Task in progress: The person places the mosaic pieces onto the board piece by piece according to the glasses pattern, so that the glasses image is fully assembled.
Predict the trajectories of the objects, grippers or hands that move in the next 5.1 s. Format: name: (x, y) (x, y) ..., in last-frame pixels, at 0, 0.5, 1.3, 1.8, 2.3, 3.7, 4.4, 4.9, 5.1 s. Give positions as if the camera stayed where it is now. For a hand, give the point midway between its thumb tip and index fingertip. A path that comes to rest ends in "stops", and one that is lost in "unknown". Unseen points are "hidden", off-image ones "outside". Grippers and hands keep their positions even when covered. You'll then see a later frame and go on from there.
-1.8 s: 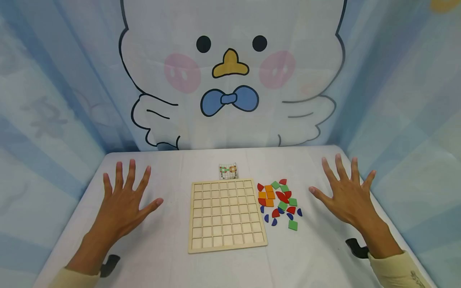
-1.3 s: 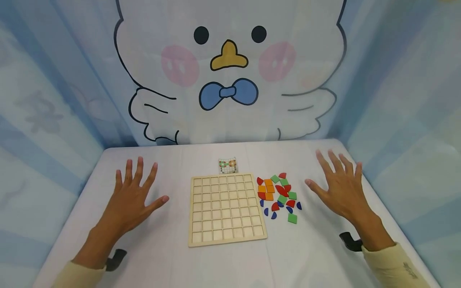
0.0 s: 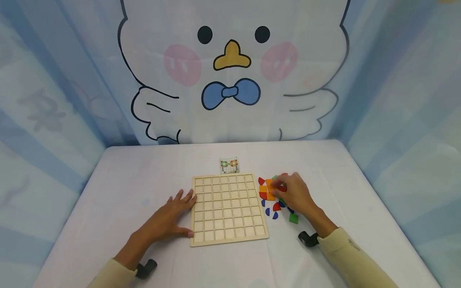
orange square tile: (271, 190) (272, 189) (255, 189) (251, 193) stops
red quarter-circle tile: (261, 181) (261, 181) hidden hidden hidden (264, 179) (260, 185) (251, 185) (250, 185)
right hand: (272, 188) (272, 188) (256, 187) (252, 190) (257, 183) (264, 183) (260, 182) (251, 182) (250, 182)

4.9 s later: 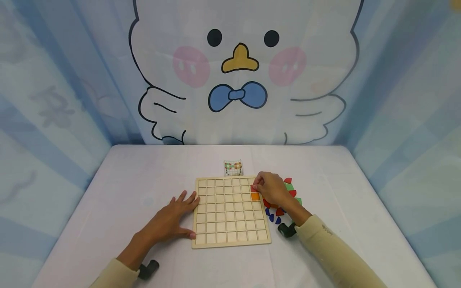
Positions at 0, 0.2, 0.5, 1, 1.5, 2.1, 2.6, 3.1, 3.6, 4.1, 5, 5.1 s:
orange square tile: (266, 195) (266, 195) (266, 195) (266, 195) (267, 196) (255, 189) (246, 189) stops
red quarter-circle tile: (288, 181) (288, 181) (288, 181) (288, 181) (288, 181) (288, 181) (288, 181) (288, 181) (289, 180) (289, 180) (273, 177) (267, 177)
right hand: (254, 185) (253, 186) (256, 184) (267, 191) (268, 195) (255, 186) (246, 185) (246, 186) (269, 177) (289, 178) (274, 175) (268, 176)

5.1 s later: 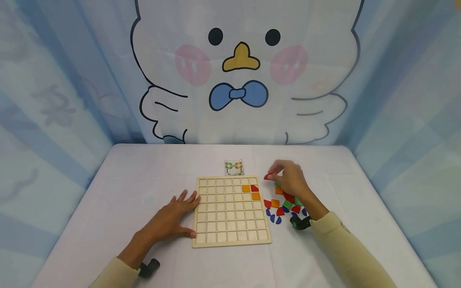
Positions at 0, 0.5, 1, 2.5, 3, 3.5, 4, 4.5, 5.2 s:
red quarter-circle tile: (267, 177) (241, 187) (238, 189) stops
orange square tile: (279, 190) (279, 190) (279, 190) (279, 190) (273, 189) (250, 193) (238, 196) stops
right hand: (269, 175) (243, 184) (238, 187) (278, 188) (273, 188) (250, 190) (240, 193) (240, 194) (273, 186)

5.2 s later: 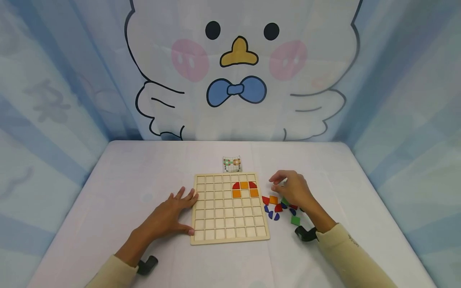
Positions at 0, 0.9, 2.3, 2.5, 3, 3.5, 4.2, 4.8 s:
red quarter-circle tile: hidden (285, 192) (238, 202) stops
orange square tile: (273, 200) (273, 200) (273, 200) (273, 200) hidden hidden (274, 199) (259, 197)
right hand: (271, 184) (283, 188) (240, 199) (240, 199) (243, 196) (264, 191) (275, 198) (262, 194)

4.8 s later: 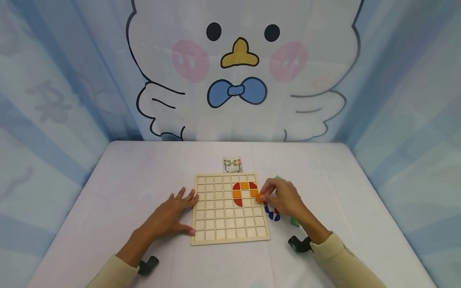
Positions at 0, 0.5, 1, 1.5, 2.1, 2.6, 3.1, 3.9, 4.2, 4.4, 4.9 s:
orange square tile: (259, 198) (246, 202) stops
red quarter-circle tile: (292, 191) (292, 191) (292, 191) (293, 191) (293, 190) (288, 191) (262, 198) (255, 201) stops
right hand: (262, 195) (249, 199) (249, 198) (277, 190) (293, 190) (288, 188) (266, 196) (258, 196) (267, 198) (268, 204) (267, 210)

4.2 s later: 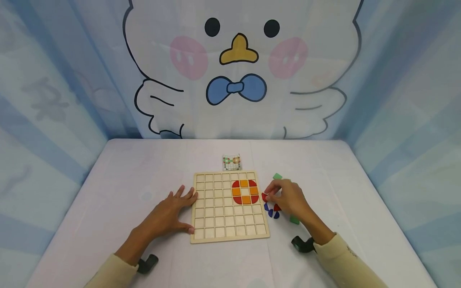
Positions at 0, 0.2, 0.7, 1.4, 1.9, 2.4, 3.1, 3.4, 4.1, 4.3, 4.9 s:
blue half-circle tile: (266, 206) (266, 206) (267, 208) (269, 205) (259, 203) (256, 210) stops
blue half-circle tile: (270, 213) (270, 213) (270, 213) (270, 213) (270, 213) (270, 213) (270, 213) (270, 213) (273, 216) (273, 217) (258, 214)
right hand: (266, 196) (267, 202) (267, 208) (269, 206) (259, 203) (255, 206) (261, 203) (271, 205) (273, 216) (273, 217) (261, 215)

